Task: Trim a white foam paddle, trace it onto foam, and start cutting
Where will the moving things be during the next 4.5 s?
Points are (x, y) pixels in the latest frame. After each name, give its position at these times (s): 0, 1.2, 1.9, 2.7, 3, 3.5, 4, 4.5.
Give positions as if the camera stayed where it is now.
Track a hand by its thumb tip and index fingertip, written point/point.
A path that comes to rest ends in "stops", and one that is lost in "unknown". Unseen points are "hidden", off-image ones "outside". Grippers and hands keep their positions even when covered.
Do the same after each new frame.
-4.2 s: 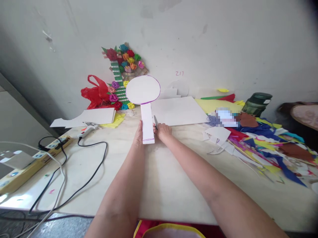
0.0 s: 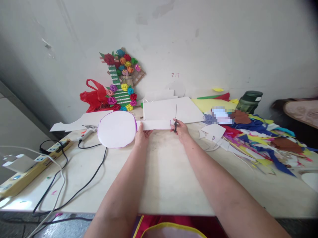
white foam paddle with purple outline: (131, 127) (130, 126) (121, 125) (121, 122) (123, 120) (129, 113) (123, 109) (118, 114)
black-handled scissors: (175, 122) (176, 121) (167, 124) (173, 122) (172, 122) (168, 123) (168, 124) (164, 129)
left hand: (142, 123)/(144, 122) (148, 126)/(148, 123) (152, 126)/(151, 124) (149, 126)/(149, 124) (150, 126)/(149, 125) (150, 126)/(150, 125) (151, 126)/(149, 124) (146, 124)/(145, 122)
right hand: (171, 125)/(173, 119) (171, 125)/(174, 119) (163, 127)/(164, 122) (169, 121)/(169, 122) (167, 125)/(168, 122) (163, 127)/(166, 122) (163, 126)/(164, 124) (162, 131)/(162, 132)

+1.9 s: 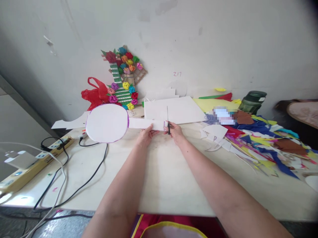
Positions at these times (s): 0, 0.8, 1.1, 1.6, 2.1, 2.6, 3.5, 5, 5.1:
white foam paddle with purple outline: (122, 123) (122, 121) (124, 118) (130, 111) (124, 108) (119, 112) stops
black-handled scissors: (168, 123) (174, 121) (173, 121) (169, 122) (169, 124) (165, 128) stops
left hand: (153, 125)/(152, 123) (150, 125)/(150, 123) (150, 125)/(150, 124) (151, 125)/(151, 124) (152, 125)/(150, 122) (147, 123)/(145, 121) stops
right hand: (164, 126)/(165, 121) (171, 121)/(170, 121) (168, 124)/(169, 121) (164, 126)/(167, 121) (164, 126)/(165, 124) (163, 131)/(163, 132) (162, 131)/(163, 134) stops

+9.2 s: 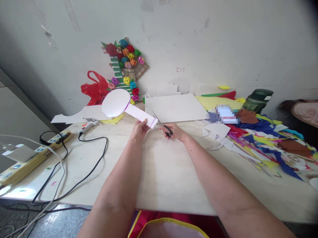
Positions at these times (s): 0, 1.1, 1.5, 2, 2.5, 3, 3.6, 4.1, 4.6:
white foam paddle with purple outline: (124, 106) (126, 107) (123, 107) (125, 103) (120, 106) (119, 112) (118, 117) (119, 120) (118, 120)

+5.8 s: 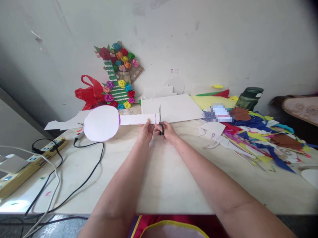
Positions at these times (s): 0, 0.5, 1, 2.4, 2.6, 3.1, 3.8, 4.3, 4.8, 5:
white foam paddle with purple outline: (115, 122) (122, 117) (117, 116) (128, 109) (128, 108) (128, 108) (128, 108) (126, 109) (123, 112) (122, 112)
black-handled scissors: (161, 123) (169, 119) (169, 128) (162, 138) (162, 139) (161, 139) (161, 140) (163, 138) (166, 138) (165, 136)
left hand: (150, 120)/(149, 119) (145, 118)/(148, 119) (138, 119)/(138, 117) (138, 118)/(143, 117) (138, 119)/(143, 117) (138, 118)/(143, 116) (138, 119)/(143, 117) (138, 119)/(142, 116) (137, 119)/(138, 116) (138, 119)/(138, 115)
right hand: (156, 124)/(158, 125) (161, 123)/(165, 120) (168, 129)/(168, 132) (160, 144)/(162, 143) (160, 144)/(162, 143) (159, 144)/(161, 143) (161, 145)/(161, 143) (162, 144)/(163, 141) (164, 143)/(167, 142) (163, 141)/(165, 140)

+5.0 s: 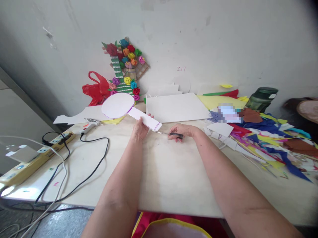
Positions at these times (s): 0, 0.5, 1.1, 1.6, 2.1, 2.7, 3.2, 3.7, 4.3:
white foam paddle with purple outline: (128, 109) (128, 109) (129, 110) (128, 110) (128, 110) (125, 111) (128, 119) (127, 119) (129, 114)
black-handled scissors: (170, 134) (168, 134) (167, 134) (167, 133) (167, 134) (173, 135) (177, 119) (177, 120) (174, 118)
left hand: (143, 117)/(143, 113) (143, 117)/(144, 113) (142, 116)/(145, 113) (142, 117)/(144, 113) (142, 117)/(143, 113) (144, 116)/(143, 111) (153, 117)/(152, 117) stops
right hand: (168, 139)/(170, 139) (165, 139)/(167, 138) (164, 138)/(166, 138) (164, 138)/(166, 137) (165, 139)/(165, 137) (169, 139)/(174, 139) (171, 121)/(174, 119) (172, 117)/(173, 120) (167, 120)/(171, 118)

